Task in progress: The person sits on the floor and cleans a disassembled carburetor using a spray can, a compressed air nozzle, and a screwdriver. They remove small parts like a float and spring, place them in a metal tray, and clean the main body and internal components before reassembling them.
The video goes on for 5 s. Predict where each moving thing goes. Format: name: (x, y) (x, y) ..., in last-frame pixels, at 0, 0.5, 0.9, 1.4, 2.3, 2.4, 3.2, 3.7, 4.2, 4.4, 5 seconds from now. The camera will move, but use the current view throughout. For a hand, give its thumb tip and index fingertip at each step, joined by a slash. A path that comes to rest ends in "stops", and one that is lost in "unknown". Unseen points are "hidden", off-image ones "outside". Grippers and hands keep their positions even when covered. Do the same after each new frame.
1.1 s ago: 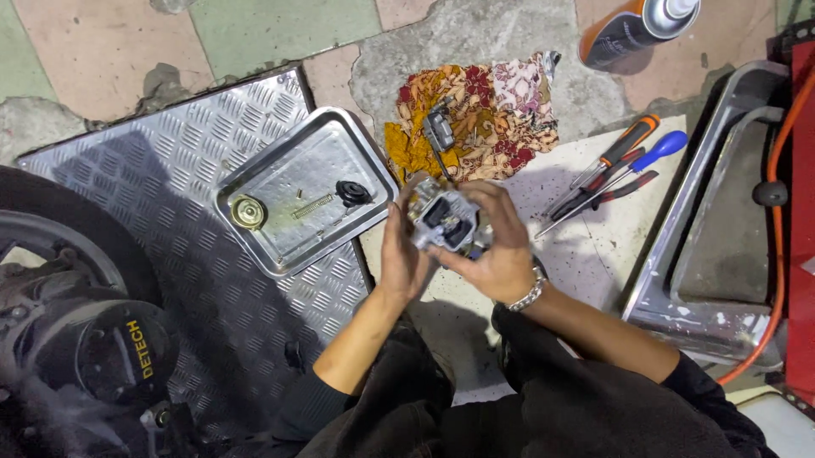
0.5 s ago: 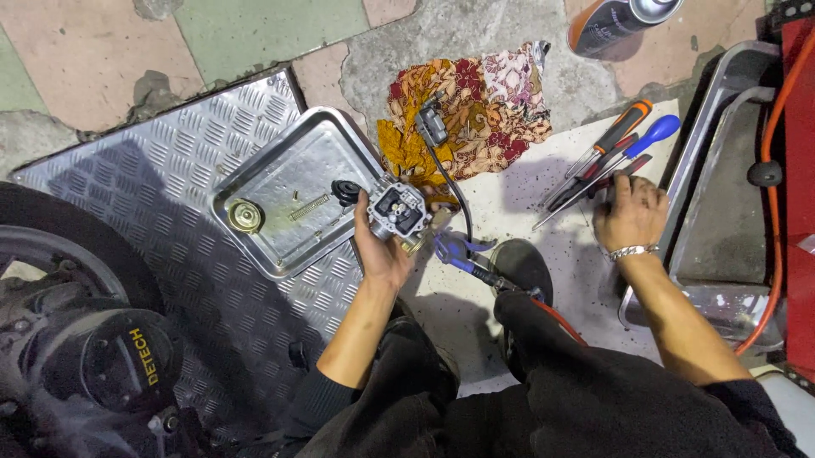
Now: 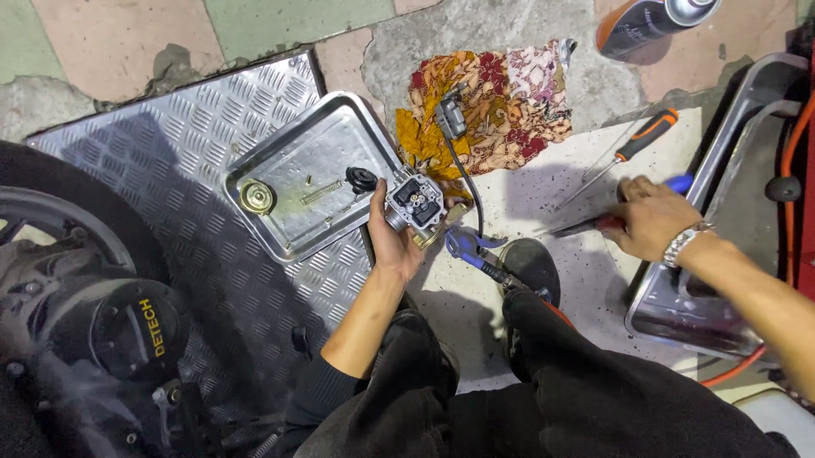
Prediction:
silver carburetor body: (416, 204) (418, 206) (414, 209) (417, 216) (423, 214) (423, 214) (428, 214) (439, 224) (547, 203) (549, 198) (540, 179)
red and black pliers: (593, 225) (563, 198) (486, 202) (477, 203) (483, 205) (483, 205) (591, 175) (591, 190) stops
blue-handled screwdriver: (675, 186) (620, 225) (537, 285) stops
left hand: (381, 182)/(425, 175) (382, 186)/(414, 181) (378, 188)/(415, 184) (384, 192)/(411, 192) (389, 193)/(414, 180) (388, 192)/(416, 187) (405, 185)/(427, 183) (414, 187)/(437, 180) (492, 147)/(487, 138) (507, 110)/(505, 112) (490, 117)/(491, 117)
right hand: (613, 230)/(616, 215) (573, 237)/(560, 240) (523, 213)/(520, 189) (518, 208)/(514, 185) (527, 212)/(500, 169) (526, 212)/(500, 169) (595, 197)/(610, 174) (458, 228)/(445, 210) (568, 217)/(563, 190) (570, 211)/(567, 182) (555, 192)/(556, 167)

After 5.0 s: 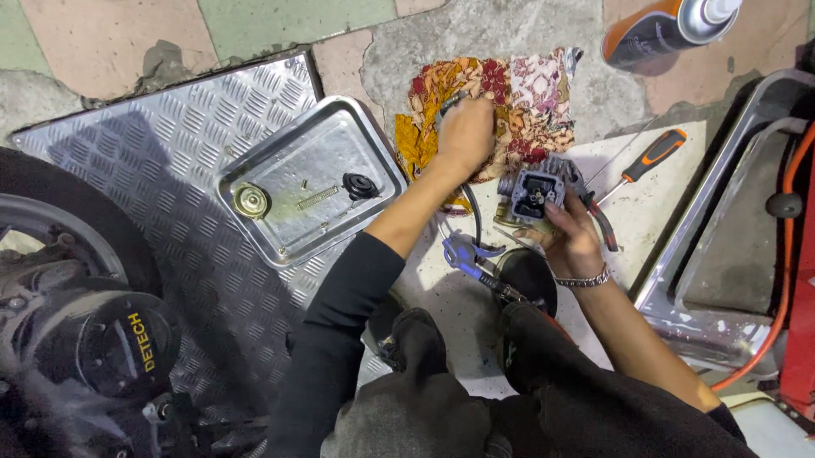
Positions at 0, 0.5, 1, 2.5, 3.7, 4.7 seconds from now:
silver carburetor body: (535, 195) (505, 196) (473, 206) (504, 129) (498, 142) (498, 142)
blue air blow gun: (465, 256) (465, 256) (465, 256) (465, 256) (496, 243) (412, 59)
orange air hose: (777, 324) (777, 324) (777, 324) (777, 324) (718, 362) (587, 365)
left hand: (485, 125)/(486, 125) (461, 195)/(454, 174) (459, 220)/(453, 210) (507, 166)/(486, 100) (494, 224)/(475, 240) (488, 179)/(469, 109)
right hand: (550, 208)/(551, 181) (522, 203)/(526, 185) (488, 213)/(490, 190) (518, 278)/(528, 256) (559, 264)/(562, 253) (642, 167)/(709, 151)

